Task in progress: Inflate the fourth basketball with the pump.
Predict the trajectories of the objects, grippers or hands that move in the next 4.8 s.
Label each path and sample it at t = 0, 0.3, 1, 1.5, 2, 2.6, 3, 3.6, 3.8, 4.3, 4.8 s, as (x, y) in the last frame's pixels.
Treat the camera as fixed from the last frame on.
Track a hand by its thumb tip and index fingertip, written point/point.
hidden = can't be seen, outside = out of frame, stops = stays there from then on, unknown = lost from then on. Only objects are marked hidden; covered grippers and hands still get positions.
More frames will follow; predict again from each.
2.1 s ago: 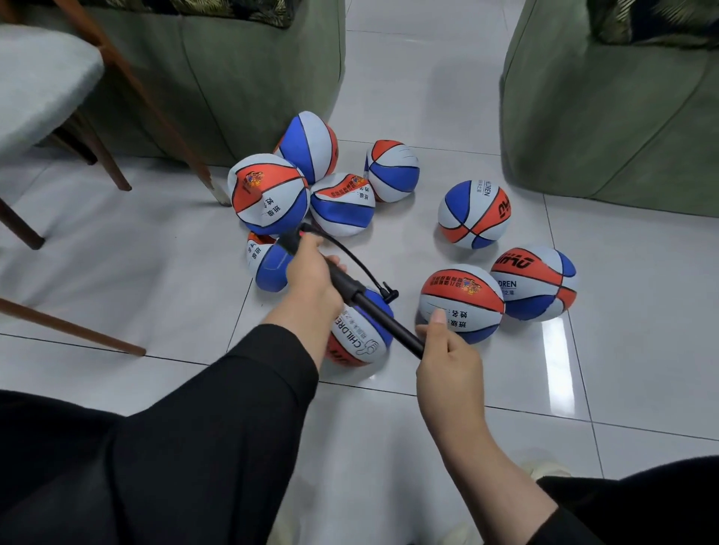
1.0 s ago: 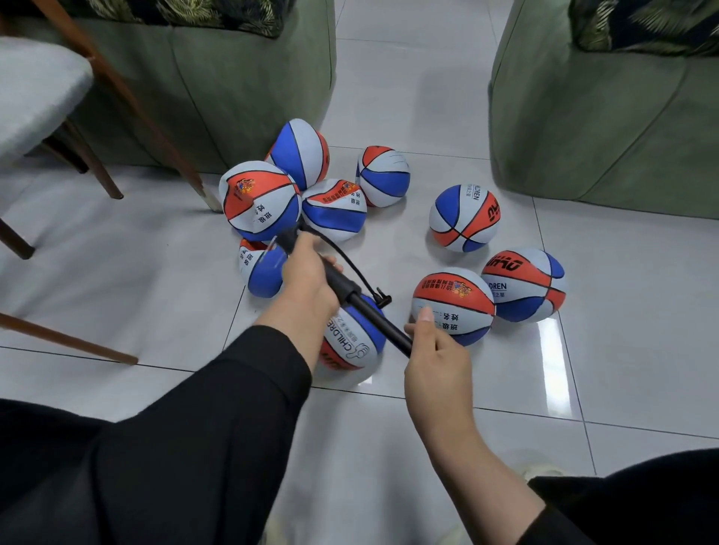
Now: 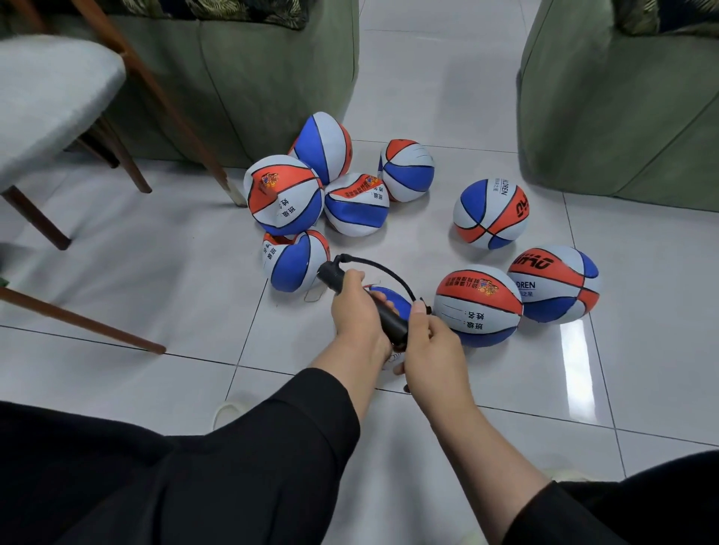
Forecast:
black hand pump with hose: (368, 306) (359, 312) (387, 302) (366, 306) (356, 313) (348, 287) (356, 282) (346, 279) (363, 282) (359, 276) (376, 280)
red, white and blue basketball: (380, 315) (380, 315) (379, 286) (358, 277) (352, 284) (362, 302) stops
left hand: (371, 274)/(375, 290) (351, 272)/(349, 274) (387, 272)/(386, 287) (370, 280)/(365, 283) (357, 292)/(356, 278) (344, 259)/(345, 272) (348, 253)/(354, 268) (322, 249)/(331, 256) (354, 256)/(362, 266) (346, 252)/(346, 254) (378, 261)/(383, 267)
right hand: (420, 299)/(400, 331) (417, 308)/(418, 313) (407, 300)/(400, 296) (376, 299)/(387, 299) (370, 289)/(386, 301) (380, 278)/(379, 304) (400, 278)/(395, 298) (418, 279)/(417, 307) (422, 275)/(415, 303) (420, 273)/(409, 290) (436, 274)/(423, 273)

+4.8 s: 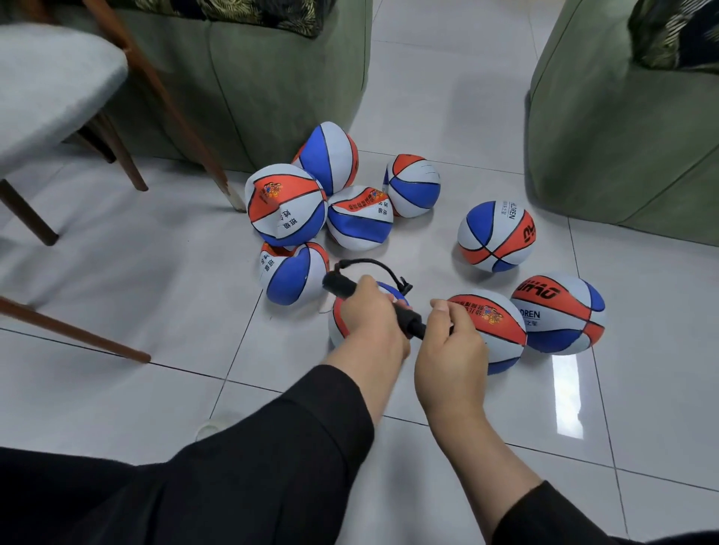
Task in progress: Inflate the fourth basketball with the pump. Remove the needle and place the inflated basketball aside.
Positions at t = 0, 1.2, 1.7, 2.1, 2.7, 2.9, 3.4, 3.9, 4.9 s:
black hand pump with hose: (380, 307) (378, 303) (371, 305) (359, 304) (366, 308) (351, 313) (352, 312) (347, 318) (339, 317)
red, white and blue basketball: (368, 319) (368, 319) (368, 319) (368, 319) (377, 288) (365, 292) (353, 285) (347, 300) (349, 320)
left hand: (382, 285)/(388, 292) (382, 285)/(381, 289) (368, 279)/(367, 284) (369, 288)/(367, 293) (369, 273)/(366, 289) (351, 281)/(348, 294) (354, 279)/(358, 280) (351, 290)/(354, 286) (339, 287)/(340, 294)
right hand: (446, 306)/(431, 303) (420, 306)/(404, 314) (438, 311)/(419, 313) (401, 308)/(384, 319) (404, 299)/(405, 302) (383, 299)/(390, 307) (366, 308)/(386, 316) (373, 313)/(390, 318) (382, 304)/(380, 326)

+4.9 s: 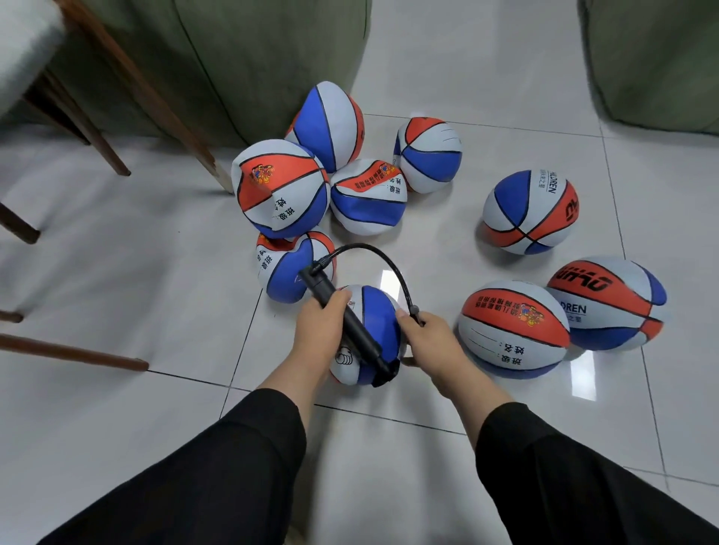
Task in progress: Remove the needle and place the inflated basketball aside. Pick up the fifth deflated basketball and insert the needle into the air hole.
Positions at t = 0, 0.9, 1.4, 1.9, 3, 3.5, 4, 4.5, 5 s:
black hand pump with hose: (349, 325) (429, 234) (422, 240) (360, 240) (340, 221) (398, 201) (399, 138) outside (565, 17)
red, white and blue basketball: (362, 336) (454, 247) stops
deflated red, white and blue basketball: (280, 188) (280, 188) (280, 188) (280, 188) (278, 188) (284, 187) (299, 170) (372, 103) (394, 104)
left hand: (348, 290)/(350, 297) (428, 203)/(428, 213) (421, 209)/(422, 216) (362, 205)/(356, 215) (284, 228)/(250, 218) (308, 190)/(283, 206) (245, 126)/(246, 164) outside/(283, 87) (405, 36)/outside
right hand: (400, 307)/(397, 331) (486, 207)/(493, 229) (501, 208)/(515, 229) (450, 210)/(463, 230) (354, 225)/(357, 234) (408, 206)/(410, 221) (414, 144)/(413, 157) outside/(530, 43) (593, 21)/(535, 88)

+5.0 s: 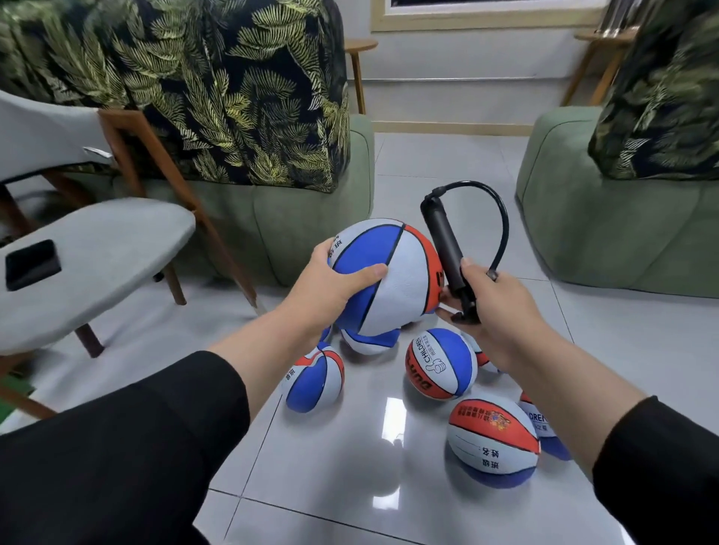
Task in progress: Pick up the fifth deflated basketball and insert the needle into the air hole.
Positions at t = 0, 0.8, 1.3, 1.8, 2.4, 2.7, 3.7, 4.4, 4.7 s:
black hand pump with hose: (448, 256) (411, 282) (426, 284) (436, 284) (428, 288) (423, 287) (420, 275) (421, 299) (417, 310)
deflated red, white and blue basketball: (383, 275) (340, 277) (369, 281) (375, 278) (365, 289) (361, 287) (363, 292) (353, 279) (349, 280)
left hand: (382, 263)/(341, 238) (305, 242)/(304, 260) (341, 252)/(340, 265) (368, 295)/(329, 239) (362, 256)/(336, 277) (356, 260)/(314, 238) (325, 239)/(350, 268) (341, 284)/(337, 274) (336, 287)/(334, 275)
right hand: (459, 259)/(442, 281) (422, 279)/(418, 298) (419, 276)/(415, 289) (424, 275)/(418, 288) (418, 284)/(420, 295) (411, 281)/(414, 294) (402, 271)/(420, 280) (441, 297)/(430, 302) (435, 307)/(435, 316)

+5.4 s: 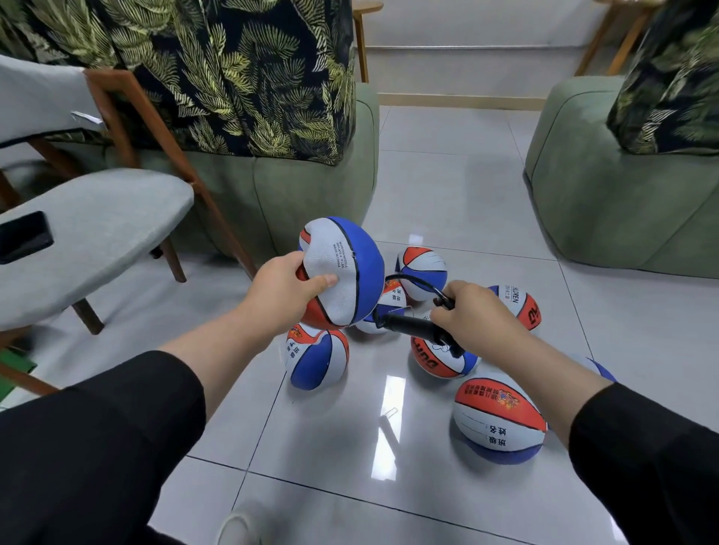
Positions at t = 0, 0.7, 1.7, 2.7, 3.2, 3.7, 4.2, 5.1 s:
black hand pump with hose: (420, 328) (434, 462) (438, 443) (437, 445) (441, 447) (446, 442) (445, 453) (447, 466)
deflated red, white and blue basketball: (342, 272) (357, 373) (370, 376) (372, 372) (370, 367) (362, 368) (367, 358) (368, 384)
left hand: (331, 269)/(325, 262) (357, 370)/(345, 366) (366, 385)/(363, 379) (370, 377)/(362, 368) (384, 375)/(371, 368) (370, 366)/(353, 367) (382, 360)/(366, 360) (379, 386)/(364, 387)
right hand: (437, 310)/(445, 313) (428, 376)/(423, 370) (403, 355)/(403, 357) (396, 348)/(396, 361) (394, 354)/(398, 354) (405, 353)/(399, 355) (408, 350)/(406, 358) (420, 372)/(412, 367)

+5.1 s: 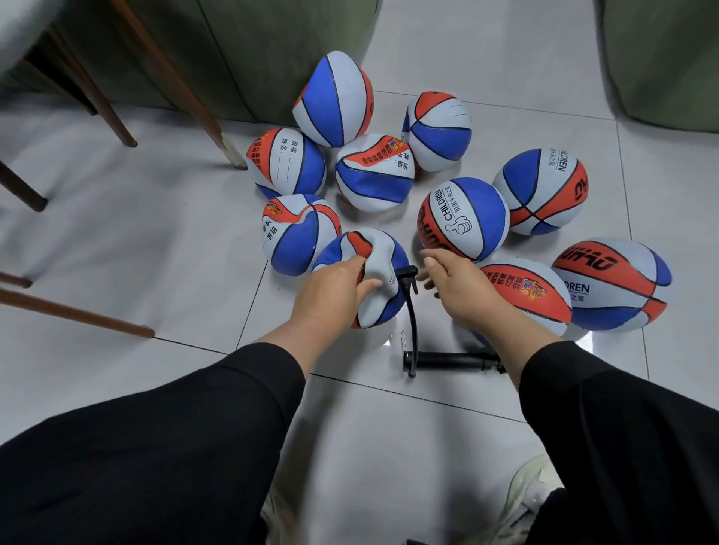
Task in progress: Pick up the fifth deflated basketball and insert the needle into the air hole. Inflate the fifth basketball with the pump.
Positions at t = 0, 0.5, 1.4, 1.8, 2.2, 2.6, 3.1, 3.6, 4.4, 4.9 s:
black hand pump with hose: (452, 361) (458, 379) (443, 378) (405, 422) (362, 404) (374, 388) (392, 381) (388, 368) (388, 367) (365, 360)
deflated red, white and blue basketball: (361, 275) (386, 299) (408, 301) (399, 369) stops
left hand: (376, 274)/(358, 274) (387, 287)/(378, 285) (375, 282)/(369, 301) (369, 325)/(393, 345) (335, 317)/(351, 329) (388, 336)/(378, 325) (390, 312)/(394, 324) (389, 303)/(388, 313) (387, 307)/(392, 317) (363, 293)/(369, 298)
right hand: (429, 257)/(419, 251) (471, 361)/(460, 346) (444, 385)/(457, 379) (400, 380)/(397, 404) (390, 455)/(378, 453) (437, 407)/(417, 438) (453, 425)/(445, 472) (454, 419)/(447, 466) (449, 426)/(422, 435) (437, 438)/(434, 466)

